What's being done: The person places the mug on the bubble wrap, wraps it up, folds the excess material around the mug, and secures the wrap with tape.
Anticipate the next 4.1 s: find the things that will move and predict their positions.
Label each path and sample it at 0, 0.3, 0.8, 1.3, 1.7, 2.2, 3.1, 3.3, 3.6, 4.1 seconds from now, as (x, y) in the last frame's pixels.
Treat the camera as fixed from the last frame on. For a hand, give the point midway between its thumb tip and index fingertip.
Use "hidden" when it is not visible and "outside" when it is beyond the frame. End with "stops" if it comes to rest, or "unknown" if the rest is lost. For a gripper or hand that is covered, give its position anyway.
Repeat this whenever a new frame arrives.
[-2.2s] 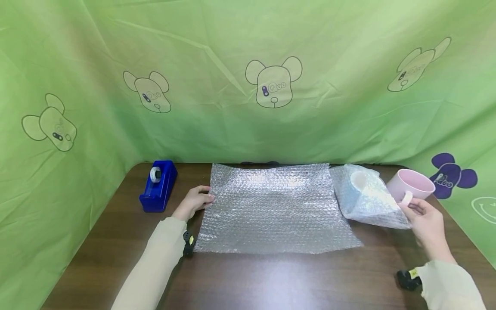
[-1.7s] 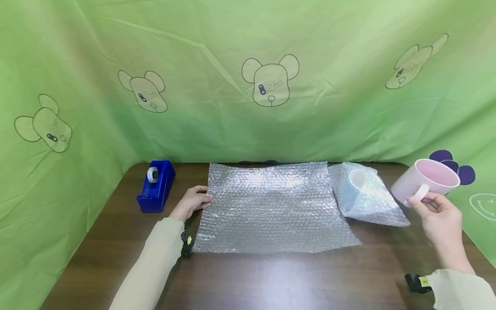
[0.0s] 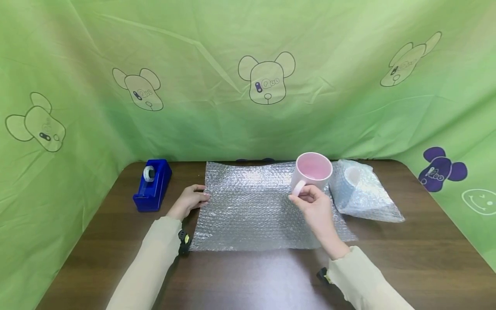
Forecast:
pink mug: (311, 175) (293, 179) (277, 182) (271, 185) (269, 187) (268, 189) stops
right hand: (299, 196) (281, 200) (265, 204) (257, 208) (255, 209) (254, 211) (280, 211) (304, 207) (334, 216) (350, 224)

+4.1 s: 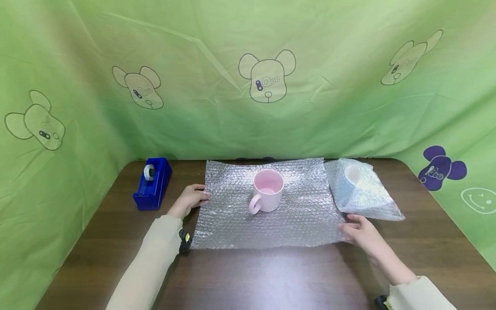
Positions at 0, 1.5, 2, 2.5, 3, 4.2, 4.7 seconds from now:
bubble wrap sheet: (269, 205) (263, 206) (251, 202) (248, 201) stops

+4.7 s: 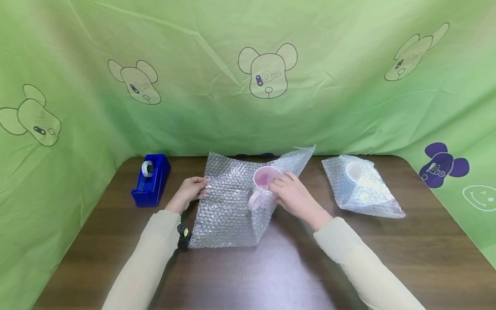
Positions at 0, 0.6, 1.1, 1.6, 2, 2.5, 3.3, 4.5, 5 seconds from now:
bubble wrap sheet: (246, 198) (246, 199) (249, 199) (255, 204) (256, 203) (257, 203) (259, 201) stops
left hand: (210, 182) (217, 175) (231, 171) (259, 179) (262, 179) (268, 175) (265, 175) stops
right hand: (279, 199) (280, 200) (280, 199) (281, 199) (280, 199) (279, 200) (279, 199) (279, 194) (282, 186)

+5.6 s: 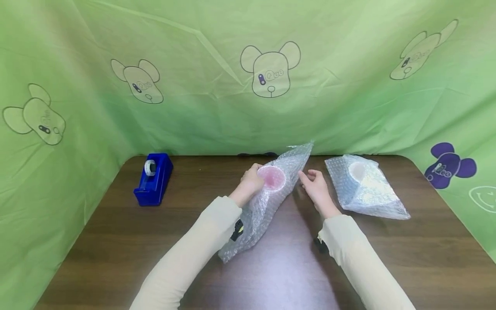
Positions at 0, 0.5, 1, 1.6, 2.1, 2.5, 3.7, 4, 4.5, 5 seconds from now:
bubble wrap sheet: (265, 199) (265, 199) (265, 200) (265, 200) (265, 201) (265, 201) (261, 205) stops
left hand: (265, 174) (266, 174) (267, 174) (267, 175) (268, 175) (268, 175) (268, 167) (264, 174) (256, 196) (255, 203)
right hand: (311, 171) (302, 168) (297, 166) (290, 167) (291, 164) (289, 159) (279, 167) stops

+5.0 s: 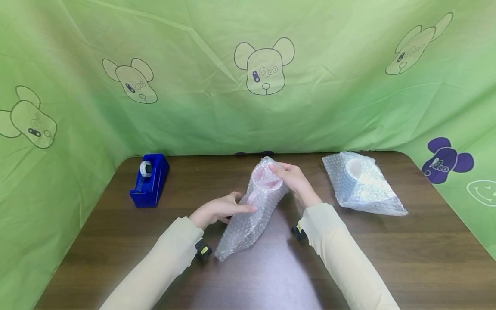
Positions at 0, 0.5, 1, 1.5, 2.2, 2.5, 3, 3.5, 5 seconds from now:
bubble wrap sheet: (255, 206) (256, 205) (259, 198) (263, 196) (265, 194) (264, 192) (265, 192) (263, 193) (259, 193)
left hand: (252, 203) (253, 203) (246, 189) (248, 198) (259, 190) (260, 186) (262, 183) (262, 181) (217, 165)
right hand: (277, 166) (277, 166) (277, 166) (278, 166) (280, 160) (277, 164) (278, 163) (275, 166) (269, 172)

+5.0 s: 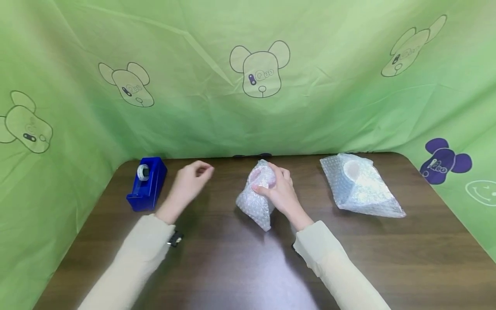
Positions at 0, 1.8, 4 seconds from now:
left hand: (214, 168) (142, 184) (133, 182)

